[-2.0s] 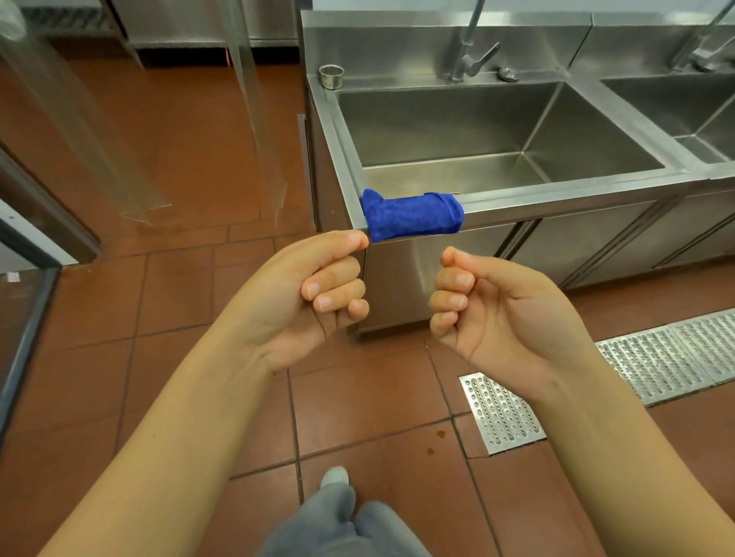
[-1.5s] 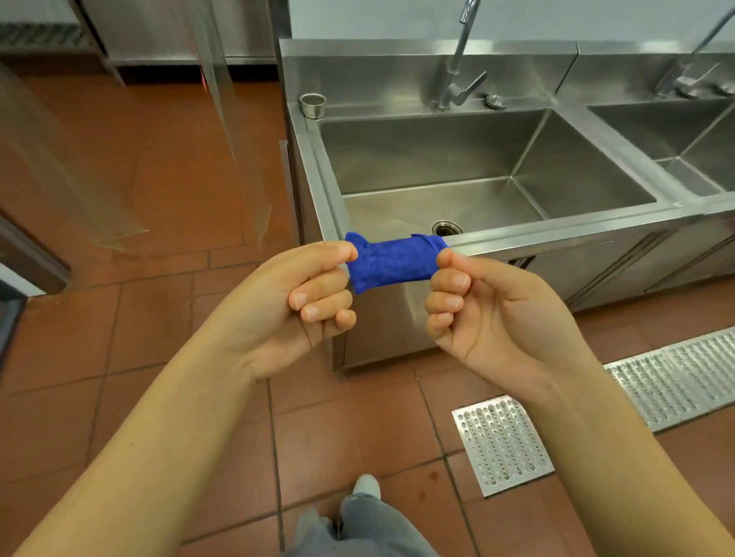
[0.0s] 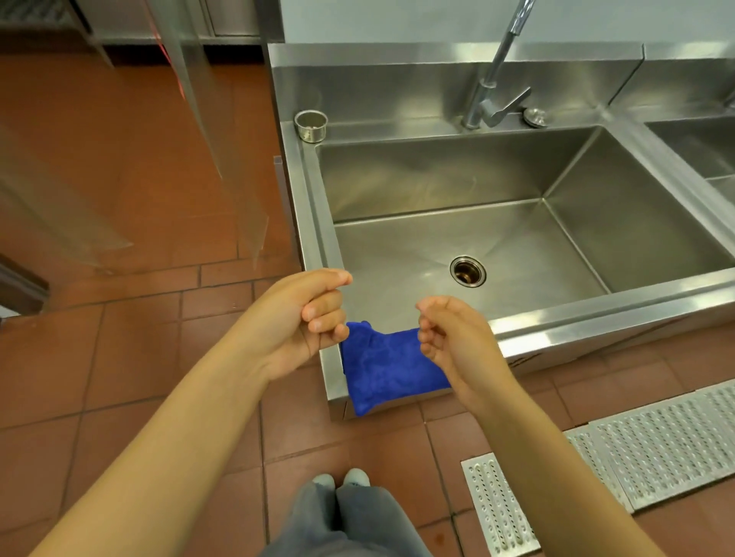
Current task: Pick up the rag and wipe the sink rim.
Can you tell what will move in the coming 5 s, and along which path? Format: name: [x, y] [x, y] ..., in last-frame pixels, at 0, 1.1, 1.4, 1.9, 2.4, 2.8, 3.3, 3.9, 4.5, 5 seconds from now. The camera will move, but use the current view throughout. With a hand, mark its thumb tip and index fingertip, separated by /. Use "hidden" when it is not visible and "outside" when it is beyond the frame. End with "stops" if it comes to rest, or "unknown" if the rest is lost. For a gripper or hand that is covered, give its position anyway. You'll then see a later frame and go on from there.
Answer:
blue cloth rag: [393, 366] [400, 351] [338, 313] [315, 234] [301, 181] [305, 174] [306, 178] [302, 172] [300, 177] [304, 157]
small metal strainer cup: [310, 125] [310, 125] [310, 125] [310, 125] [310, 125] [310, 125] [310, 125] [313, 126] [280, 118] [256, 113]
left hand: [349, 277]/[345, 284] [259, 228]/[261, 227] [239, 200]/[241, 200] [248, 143]/[252, 143] [254, 113]/[258, 112] [264, 99]/[263, 99] [291, 116]/[288, 118] [302, 127]/[299, 129] [263, 120]/[260, 116] [239, 119]/[236, 115]
right hand: [419, 309]/[419, 310] [347, 311]/[344, 312] [332, 271]/[325, 268] [324, 209]/[319, 201] [308, 158]/[304, 152] [285, 173]/[290, 162] [276, 193]/[304, 166] [281, 176]/[301, 166] [294, 169]/[302, 164] [278, 160]/[297, 148]

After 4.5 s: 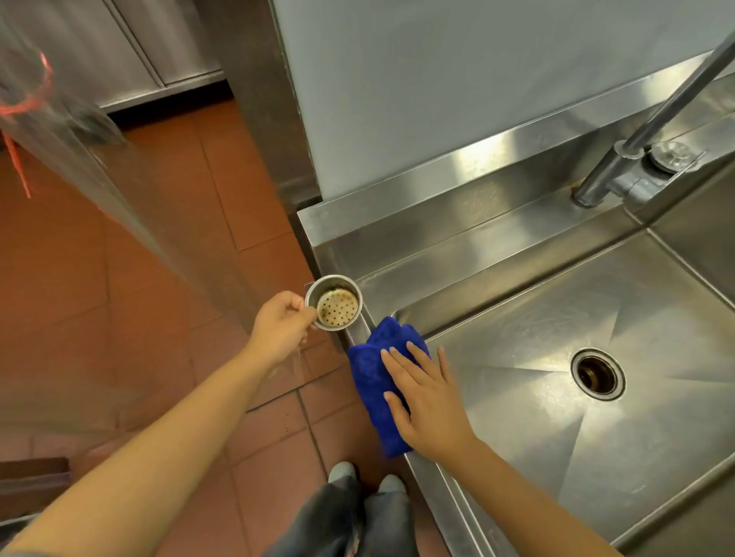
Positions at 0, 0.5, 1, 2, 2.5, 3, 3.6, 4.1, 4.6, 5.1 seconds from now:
blue cloth rag: [382, 373] [375, 335] [371, 310] [374, 335] [378, 308] [375, 309] [383, 359] [378, 326] [380, 297] [443, 271]
small metal strainer cup: [334, 303] [296, 306] [288, 316] [282, 317] [287, 311] [281, 318] [299, 324] [293, 316] [295, 306] [313, 309]
left hand: [309, 313]/[306, 315] [273, 323]/[270, 325] [269, 334]/[265, 338] [265, 336]/[263, 339] [270, 330]/[268, 332] [264, 337]/[262, 339] [280, 343]/[278, 347] [271, 335]/[269, 339] [273, 325]/[272, 329] [293, 328]/[292, 331]
right hand: [385, 392]/[384, 359] [353, 379]/[365, 328] [339, 342]/[356, 284] [357, 383]/[362, 330] [345, 344]/[351, 289] [338, 344]/[352, 288] [361, 391]/[372, 345] [378, 326]/[375, 305] [364, 307]/[365, 281] [416, 276]/[427, 251]

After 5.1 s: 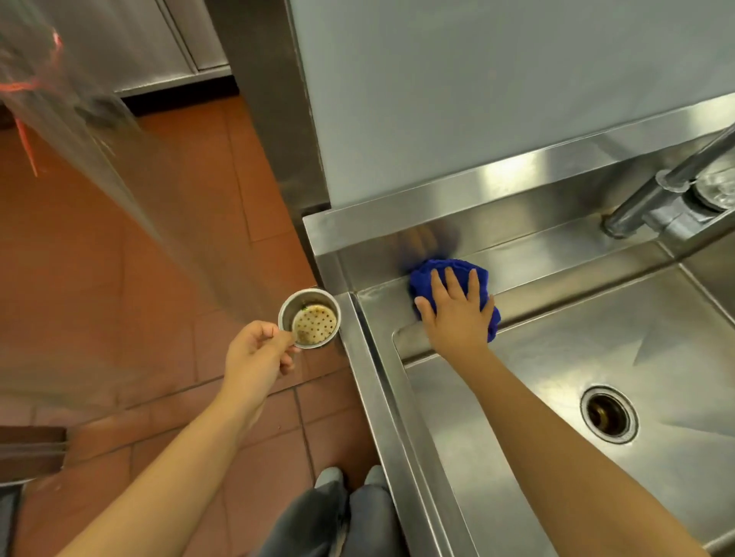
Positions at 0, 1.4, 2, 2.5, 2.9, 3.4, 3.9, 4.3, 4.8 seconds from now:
blue cloth rag: [452, 291] [458, 289] [484, 280] [520, 267] [571, 255] [579, 254] [561, 257] [584, 166] [618, 163]
small metal strainer cup: [310, 319] [371, 292] [413, 303] [428, 295] [429, 284] [432, 284] [429, 279] [418, 279] [418, 278]
left hand: [288, 336]/[286, 341] [347, 305]/[346, 306] [388, 315]/[389, 316] [405, 304]/[405, 305] [408, 293]/[407, 293] [413, 292]/[410, 292] [409, 290]/[406, 290] [397, 291]/[396, 296] [396, 289]/[395, 291]
right hand: [424, 294]/[438, 268] [434, 300]/[440, 276] [468, 287]/[471, 266] [498, 271]/[505, 252] [557, 243]/[562, 228] [570, 238]/[576, 225] [578, 232]/[574, 219] [564, 157]/[590, 127] [615, 144]/[639, 114]

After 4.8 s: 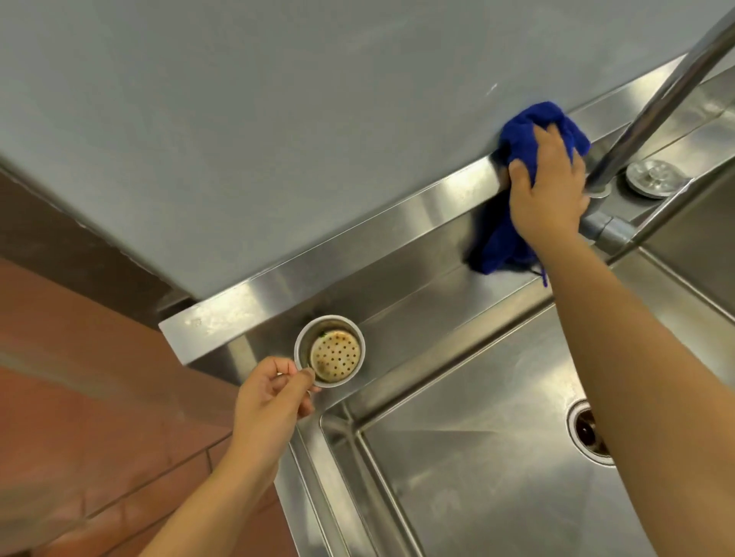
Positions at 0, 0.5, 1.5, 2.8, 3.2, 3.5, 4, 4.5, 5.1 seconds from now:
blue cloth rag: [528, 178] [493, 197] [251, 307] [301, 358] [306, 347] [304, 343] [332, 324] [372, 320] [396, 313]
small metal strainer cup: [331, 351] [326, 355] [201, 412] [141, 451] [160, 440] [171, 432] [226, 415] [245, 402] [259, 391]
left hand: [307, 370]/[304, 375] [304, 376]/[301, 382] [185, 439]/[179, 451] [132, 482]/[124, 494] [147, 471]/[140, 481] [159, 459]/[151, 472] [208, 443]/[207, 451] [226, 428]/[223, 438] [240, 417]/[238, 426]
right hand: [519, 159]/[538, 123] [490, 184]/[496, 143] [273, 351]/[236, 309] [342, 384]/[273, 369] [342, 361]/[282, 351] [332, 348]/[278, 341] [352, 331]/[312, 321] [390, 329]/[350, 316] [404, 325]/[371, 309]

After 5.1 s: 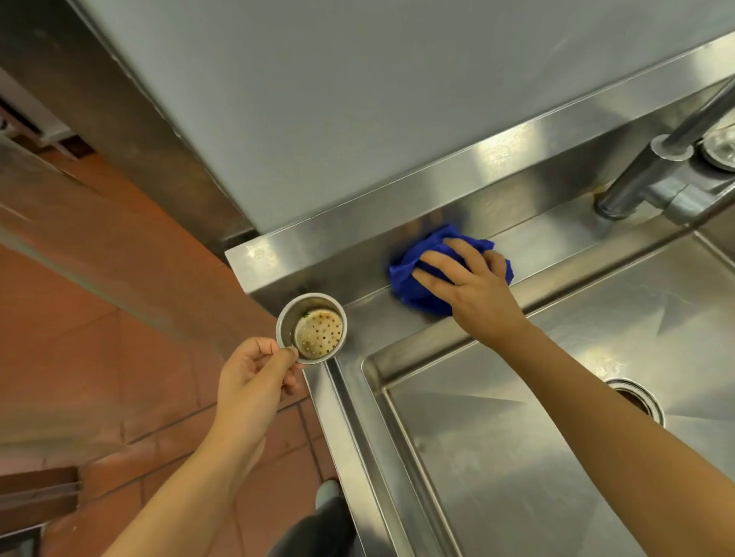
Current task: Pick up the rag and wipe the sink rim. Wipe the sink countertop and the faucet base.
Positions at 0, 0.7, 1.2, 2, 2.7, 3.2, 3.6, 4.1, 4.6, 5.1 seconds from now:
blue cloth rag: [442, 270] [461, 245] [489, 239] [483, 250] [456, 285] [492, 320] [371, 413] [345, 385] [358, 402] [412, 538]
small metal strainer cup: [311, 328] [354, 314] [379, 306] [392, 305] [378, 312] stops
left hand: [291, 352]/[291, 358] [333, 333]/[335, 336] [356, 324]/[357, 326] [371, 318]/[373, 320] [360, 330]/[360, 331] [339, 330]/[342, 335] [266, 381]/[273, 377] [202, 401]/[208, 386] [220, 426]/[231, 401] [266, 470]/[284, 440]
right hand: [449, 283]/[419, 264] [459, 263]/[467, 213] [508, 222]/[528, 192] [517, 222]/[530, 194] [474, 251]/[481, 250] [493, 309]/[488, 301] [367, 442]/[352, 403] [301, 391]/[310, 341] [311, 406]/[325, 353] [347, 524]/[362, 455]

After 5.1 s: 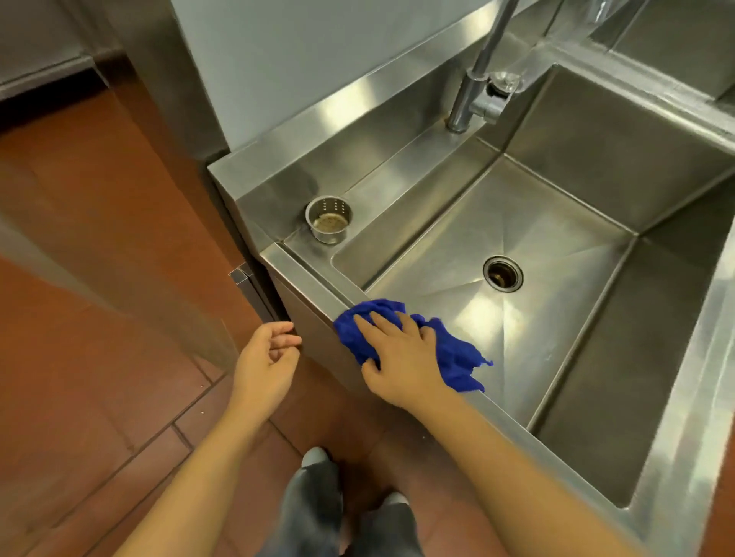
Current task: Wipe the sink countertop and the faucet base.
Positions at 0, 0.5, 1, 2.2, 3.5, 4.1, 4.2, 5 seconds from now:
blue cloth rag: [411, 342] [488, 408] [504, 423] [621, 510] [648, 546] [653, 521] [657, 507] [687, 441]
left hand: [288, 351]/[294, 326] [360, 382]/[361, 358] [352, 361]/[356, 338] [486, 381]/[501, 365] [502, 394]/[522, 380] [543, 408]/[561, 389] [551, 403]/[570, 385] [568, 417]/[575, 391]
right hand: [366, 355]/[357, 314] [448, 429]/[427, 382] [477, 451]/[450, 402] [592, 556]/[574, 513] [626, 502]/[650, 472] [634, 469]/[663, 444] [641, 453]/[667, 427] [666, 409]/[683, 382]

